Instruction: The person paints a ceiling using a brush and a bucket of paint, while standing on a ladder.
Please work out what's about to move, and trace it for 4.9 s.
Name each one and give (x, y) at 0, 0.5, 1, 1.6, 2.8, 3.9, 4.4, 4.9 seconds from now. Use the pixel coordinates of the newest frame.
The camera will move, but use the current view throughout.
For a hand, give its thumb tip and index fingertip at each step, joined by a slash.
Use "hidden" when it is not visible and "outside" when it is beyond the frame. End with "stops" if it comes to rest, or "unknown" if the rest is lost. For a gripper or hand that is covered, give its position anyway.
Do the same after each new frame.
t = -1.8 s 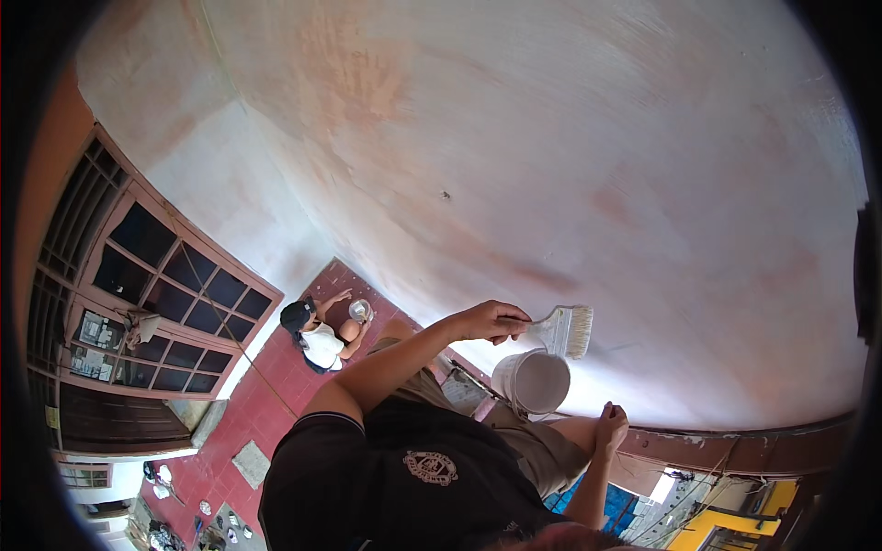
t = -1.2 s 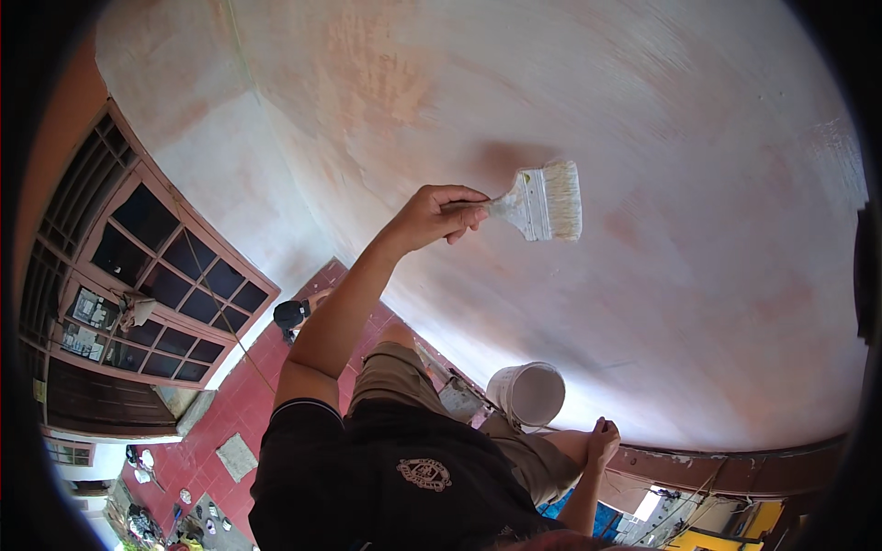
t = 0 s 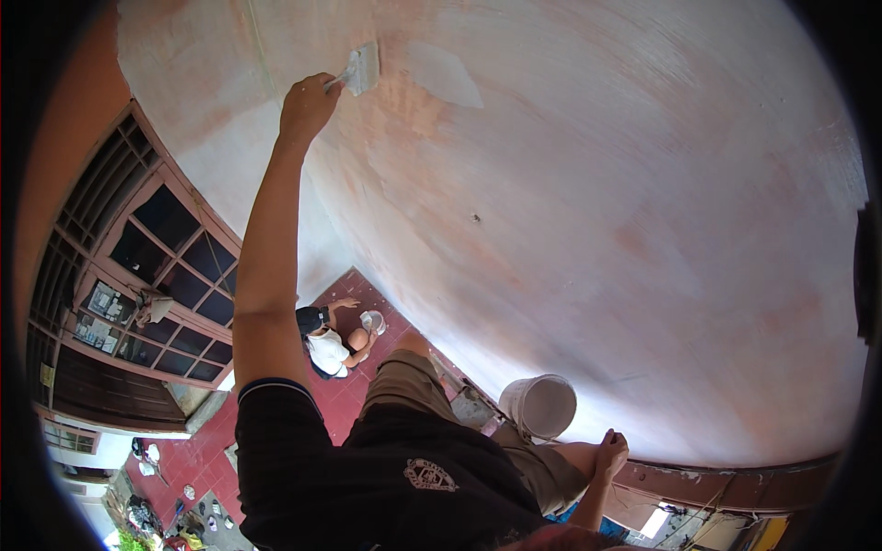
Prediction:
wide white paintbrush: (357, 70) (500, 120) (479, 122) (348, 73) (379, 106) (392, 131) (418, 139) (467, 182)
left hand: (338, 75)/(329, 72) (481, 157)/(468, 146) (434, 129)/(430, 117) (335, 85)/(330, 83) (360, 120)/(355, 113) (370, 145)/(365, 137) (415, 165)/(403, 165) (434, 193)/(433, 184)

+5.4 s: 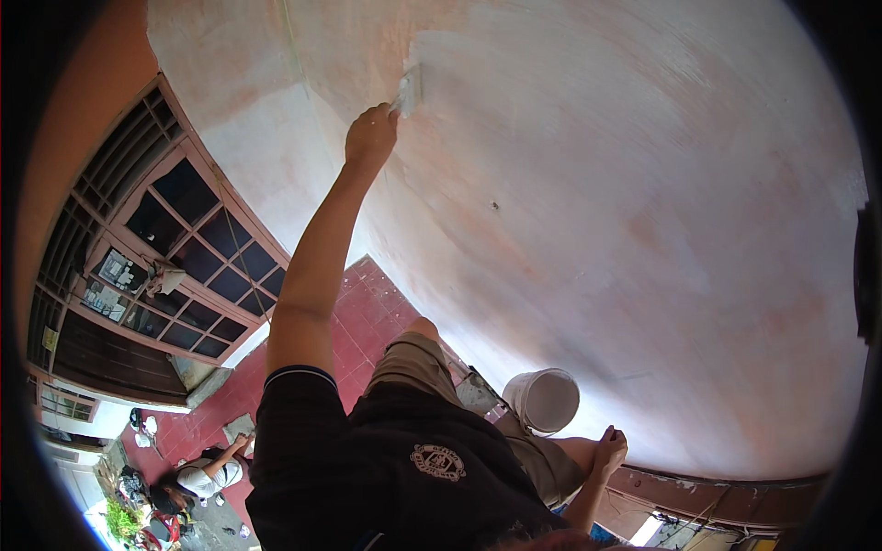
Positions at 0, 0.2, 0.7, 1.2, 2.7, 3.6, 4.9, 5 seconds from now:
wide white paintbrush: (405, 95) (479, 116) (492, 109) (393, 43) (497, 85) (446, 127) hidden hidden
left hand: (395, 109)/(387, 114) (472, 148)/(460, 141) (451, 113)/(453, 104) (384, 47)/(375, 55) (493, 125)/(476, 125) (431, 147)/(425, 140) (548, 391)/(539, 375) (557, 393)/(544, 373)
right hand: (613, 425)/(610, 435) (614, 424)/(610, 434) (613, 423)/(609, 434) (613, 423)/(611, 431) (613, 425)/(610, 433) (615, 426)/(611, 433) (554, 409)/(567, 394) (542, 406)/(556, 388)

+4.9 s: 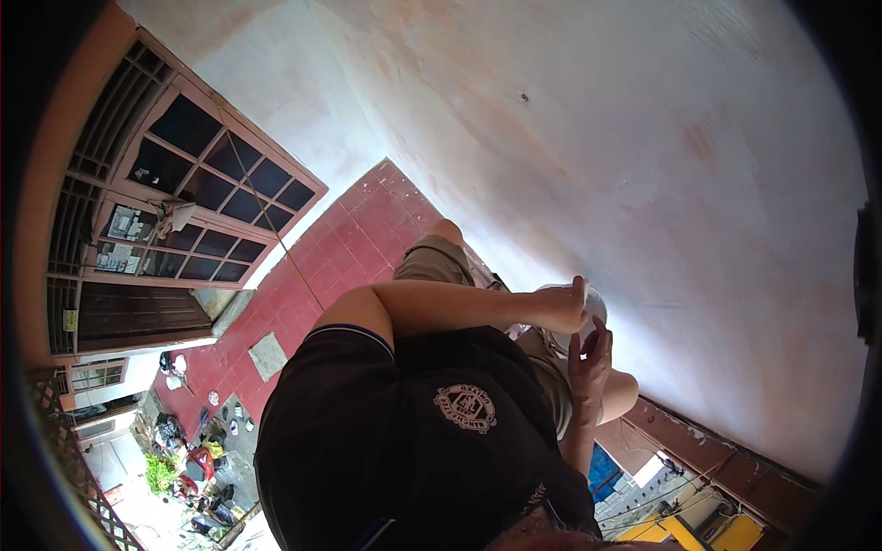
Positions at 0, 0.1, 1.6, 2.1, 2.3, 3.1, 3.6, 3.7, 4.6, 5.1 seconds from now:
left hand: (579, 312)/(570, 293) (588, 315)/(576, 290) (508, 288)/(492, 278) (513, 291)/(502, 285) (515, 293)/(505, 287) (519, 292)/(506, 285) (521, 295)/(508, 289) (522, 297)/(508, 291) (589, 335)/(577, 316) (600, 338)/(598, 330)

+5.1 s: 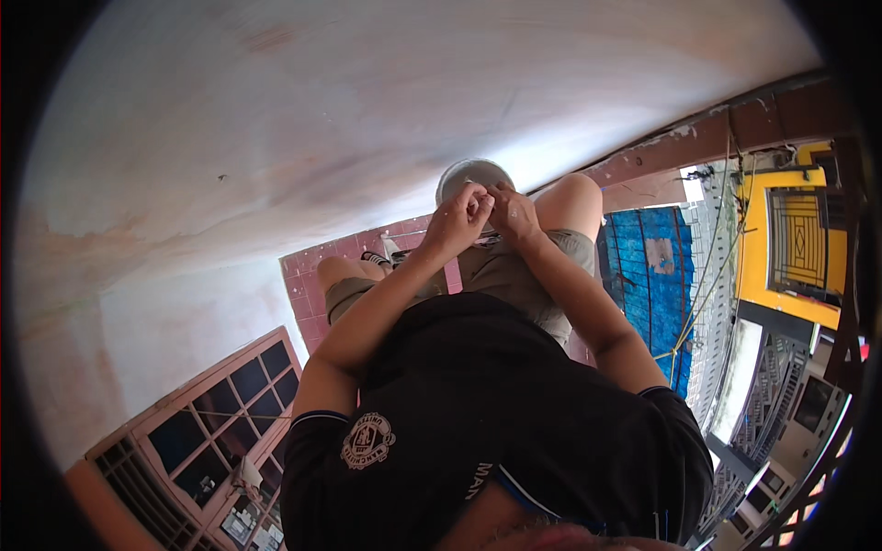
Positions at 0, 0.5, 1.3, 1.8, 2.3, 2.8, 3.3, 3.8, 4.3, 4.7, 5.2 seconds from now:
left hand: (496, 199)/(489, 193) (426, 198)/(422, 198) (467, 213)/(454, 207) (487, 191)/(477, 177) (487, 197)/(480, 179) (481, 197)/(470, 188) (480, 194)/(471, 192) (471, 183)/(465, 190) (469, 184)/(461, 191) (469, 188)/(461, 194) (473, 191)/(466, 195)
right hand: (484, 197)/(482, 189) (487, 185)/(493, 187) (477, 187)/(482, 190) (485, 185)/(487, 189) (480, 190)/(482, 186) (476, 199)/(473, 187) (488, 197)/(483, 181) (568, 168)/(565, 156) (564, 166)/(562, 158) stops

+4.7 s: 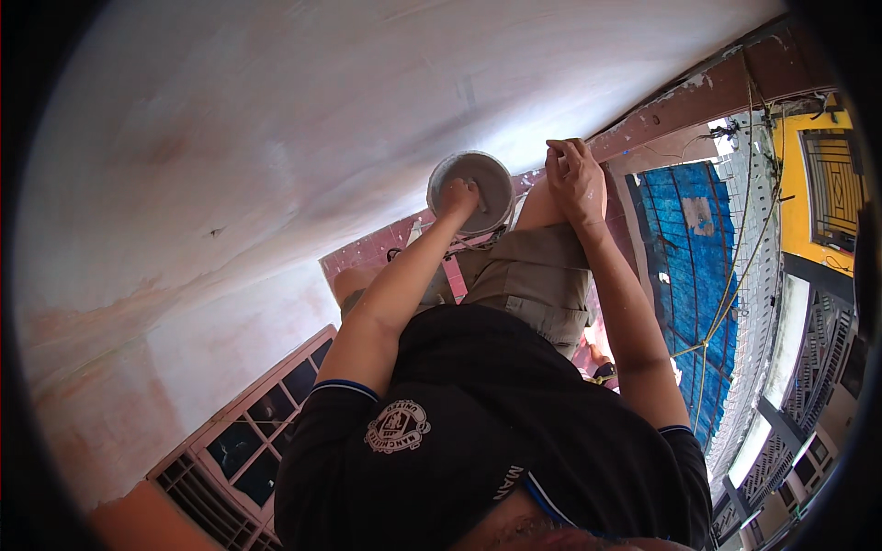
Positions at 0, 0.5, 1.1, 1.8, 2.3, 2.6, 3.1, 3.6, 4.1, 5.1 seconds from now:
wide white paintbrush: (477, 197) (480, 196) (447, 202) (281, 227) (81, 345) (68, 337) (72, 359) (50, 344) (67, 358) hidden
left hand: (472, 177)/(466, 185) (471, 184)/(467, 188) (407, 221)/(417, 213) (266, 275)/(265, 260) (104, 379)/(98, 371) (81, 368)/(80, 360) (74, 370)/(74, 369) (67, 361)/(66, 356) (72, 376)/(74, 372) (47, 368)/(47, 356)

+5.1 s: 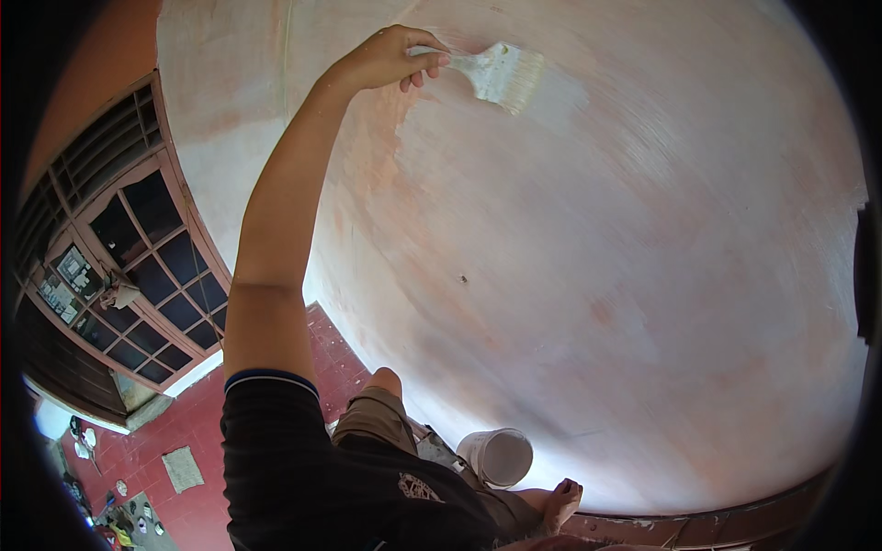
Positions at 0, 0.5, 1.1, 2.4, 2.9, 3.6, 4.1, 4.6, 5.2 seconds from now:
wide white paintbrush: (493, 73) (408, 32) (510, 95) (462, 122) (364, 85) (472, 147) (394, 62) (586, 154) (514, 79)
left hand: (444, 56)/(439, 54) (398, 31)/(386, 32) (461, 93)/(459, 85) (420, 124)/(418, 115) (357, 92)/(349, 94) (425, 140)/(424, 130) (382, 61)/(371, 66) (569, 205)/(546, 199) (466, 64)/(456, 63)

